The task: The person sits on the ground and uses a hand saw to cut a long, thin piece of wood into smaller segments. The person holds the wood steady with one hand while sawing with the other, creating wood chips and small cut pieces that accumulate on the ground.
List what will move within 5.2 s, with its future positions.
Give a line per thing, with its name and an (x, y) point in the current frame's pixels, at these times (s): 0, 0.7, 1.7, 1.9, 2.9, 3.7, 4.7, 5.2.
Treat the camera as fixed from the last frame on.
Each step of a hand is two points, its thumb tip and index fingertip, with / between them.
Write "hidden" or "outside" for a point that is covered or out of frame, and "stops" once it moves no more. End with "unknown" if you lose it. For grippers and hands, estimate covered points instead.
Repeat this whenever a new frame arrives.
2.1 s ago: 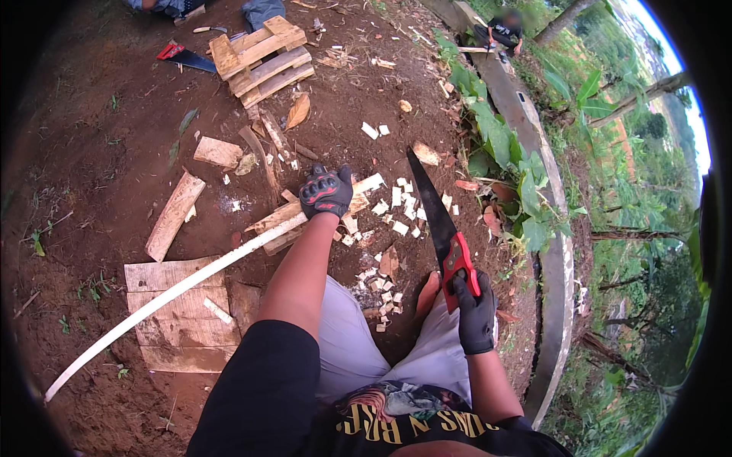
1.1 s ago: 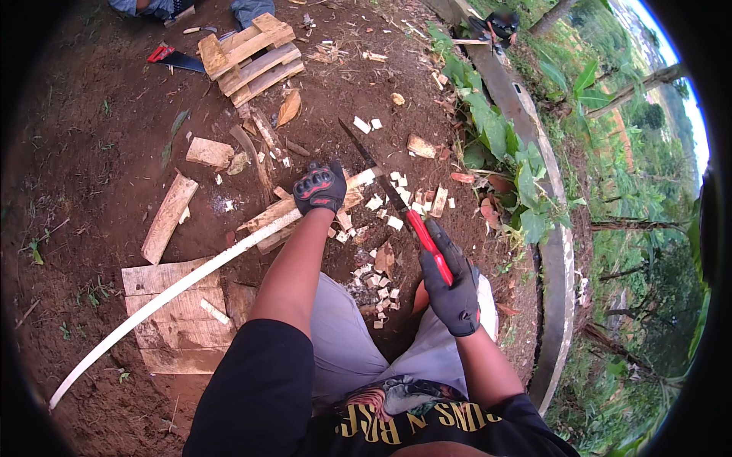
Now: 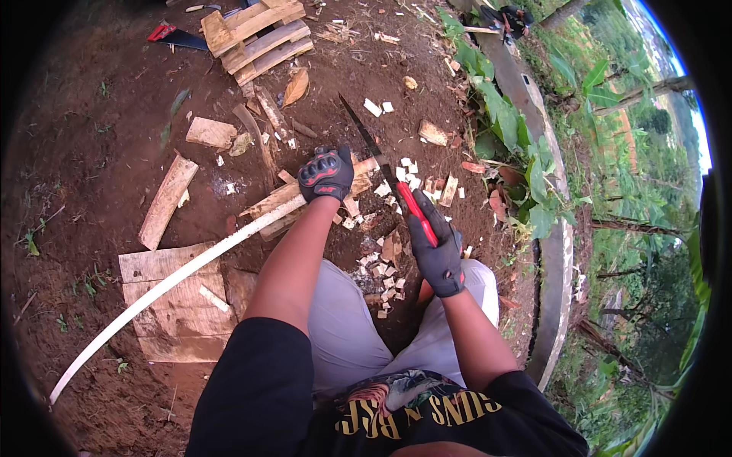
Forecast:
red-handled hand saw: (390, 176) (383, 155) (403, 196) (385, 159) (388, 175) (391, 176) (379, 152) (404, 194)
right hand: (418, 225)/(424, 201) (407, 202)/(412, 178) (431, 247)/(436, 221) (405, 210)/(410, 188) (413, 228)/(419, 202) (414, 229)/(420, 202) (409, 201)/(415, 177) (434, 250)/(440, 224)

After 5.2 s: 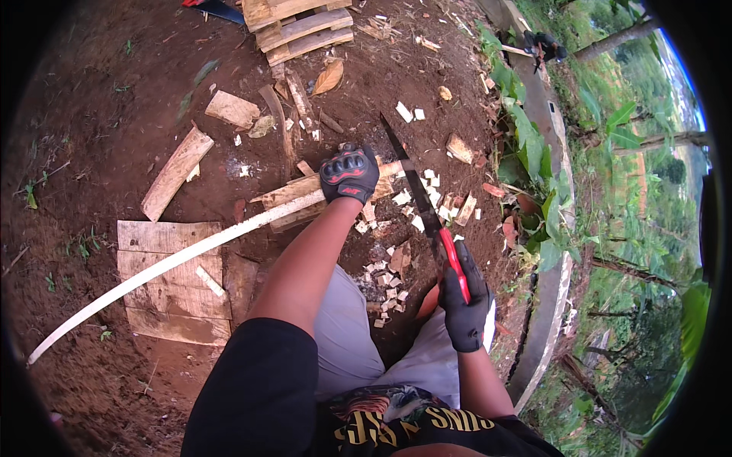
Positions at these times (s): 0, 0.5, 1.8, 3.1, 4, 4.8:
red-handled hand saw: (426, 208) (434, 237) (435, 209) (435, 227) (433, 199) (444, 233)
long thin wooden strip: (212, 242) (202, 241) (222, 267) (223, 266) (229, 254) (227, 257)
right hand: (447, 270)/(457, 244) (452, 305)/(460, 276) (459, 260)/(464, 231) (463, 292)/(469, 264) (458, 258)/(462, 228) (470, 288)/(475, 257)

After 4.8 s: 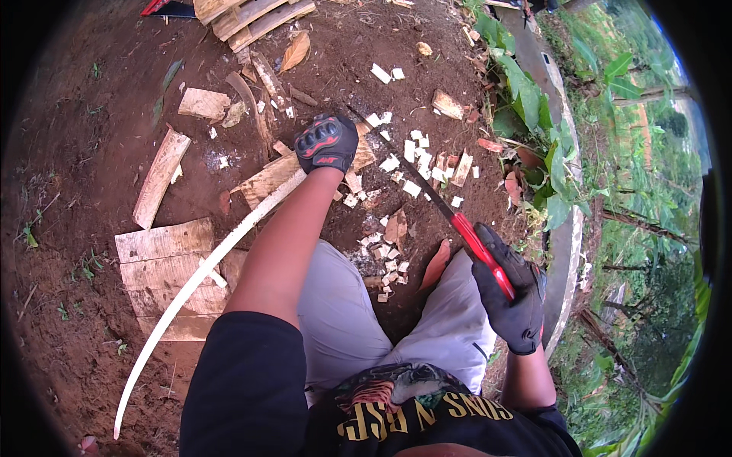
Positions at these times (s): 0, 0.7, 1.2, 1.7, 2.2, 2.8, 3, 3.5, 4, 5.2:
red-handled hand saw: (436, 200) (386, 143) (422, 177) (431, 196) (431, 203) (437, 207) (385, 128) (400, 153) (413, 168) (429, 200)
right hand: (470, 260)/(472, 225) (425, 194)/(425, 165) (462, 232)/(463, 204) (465, 250)/(468, 221) (467, 265)/(470, 234) (474, 271)/(476, 237) (419, 180)/(421, 154) (443, 211)/(444, 184) (451, 222)/(454, 193) (462, 259)/(462, 229)

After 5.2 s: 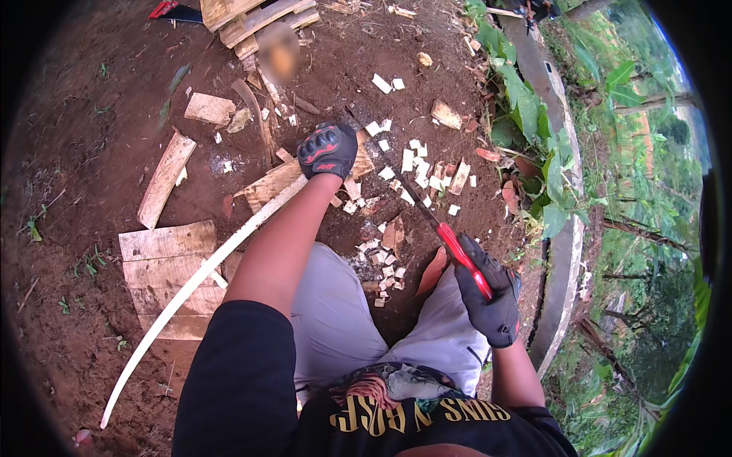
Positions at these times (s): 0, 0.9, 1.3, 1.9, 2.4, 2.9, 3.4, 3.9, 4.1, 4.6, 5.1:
red-handled hand saw: (423, 208) (378, 126) (412, 126) (455, 172) (452, 209) (425, 213) (403, 221) stops
long thin wooden strip: hidden (203, 274) (186, 310) (175, 292) (194, 270) (199, 268) (206, 295) (208, 326) (162, 276) (157, 264) (136, 264)
left hand: (341, 129)/(335, 140) (325, 177)/(315, 150) (263, 253)/(257, 225) (249, 221)/(240, 216) (265, 221)/(244, 214) (268, 220)/(251, 212) (287, 252)/(258, 237) (358, 348)/(339, 343) (359, 342)/(345, 330) (299, 305)/(278, 290) (321, 304)/(307, 295)
right hand: (453, 265)/(454, 236) (407, 173)/(412, 153) (463, 190)/(467, 162) (499, 257)/(505, 220) (475, 281)/(486, 255) (442, 269)/(446, 241) (440, 256)/(451, 228) (516, 192)/(501, 194) (498, 203)/(502, 186) (460, 202)/(468, 189) (469, 189)/(475, 185)

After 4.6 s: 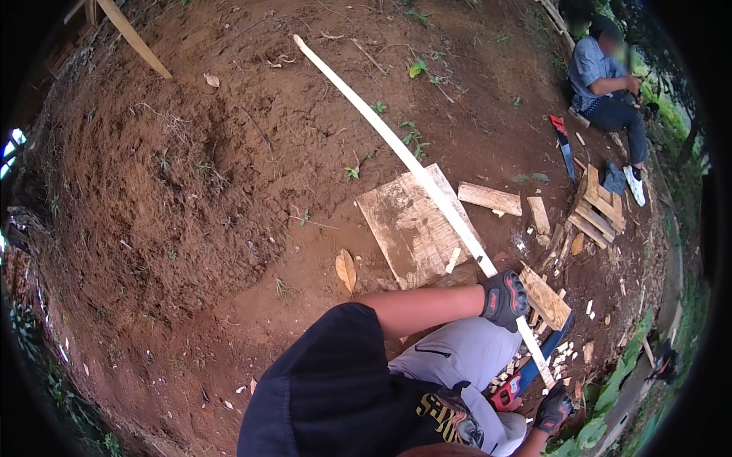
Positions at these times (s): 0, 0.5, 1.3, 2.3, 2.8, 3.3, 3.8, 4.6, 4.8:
long thin wooden strip: (448, 211) (448, 194) (464, 280) (531, 253) (482, 233) (481, 237) (480, 243) (489, 253) (483, 252)
left hand: (511, 327)/(512, 311) (529, 336)/(526, 327) (509, 335)/(506, 312) (561, 320)/(566, 296) (518, 283)/(514, 266) (513, 281)/(508, 265) (507, 280)/(499, 266) (559, 301)/(552, 293) (556, 304)/(549, 292)
right hand: (556, 387)/(560, 389) (569, 382)/(569, 386) (574, 383)/(567, 394) (517, 437)/(527, 438) (519, 391)/(526, 390) (519, 357)/(530, 352) (529, 315)/(541, 303) (522, 316)/(533, 306) (529, 351)/(536, 338)

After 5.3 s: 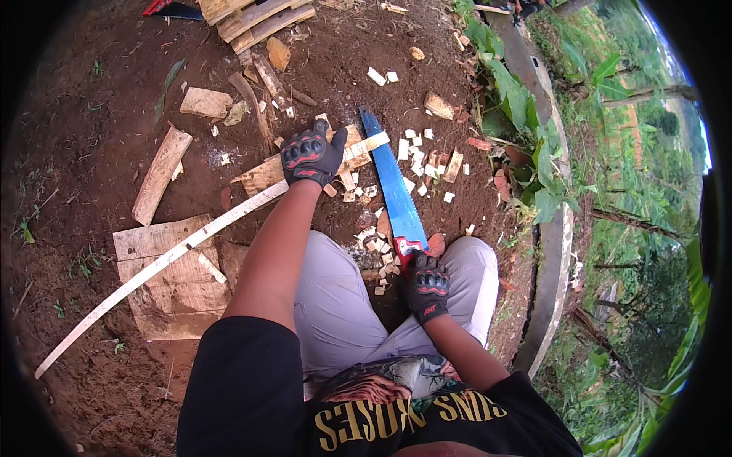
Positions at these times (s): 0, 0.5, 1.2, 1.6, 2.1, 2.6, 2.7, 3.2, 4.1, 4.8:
red-handled hand saw: (398, 200) (405, 188) (418, 152) (390, 116) (388, 128) (414, 198) (416, 198) (428, 204) (391, 131) (420, 195)
right hand: (414, 271)/(419, 253) (412, 263)/(429, 241) (447, 211)/(450, 185) (414, 158)/(414, 142) (411, 176)/(410, 160) (435, 271)/(443, 241) (439, 279)/(451, 244) (459, 272)/(464, 247) (416, 163)/(418, 143) (452, 247)/(452, 226)

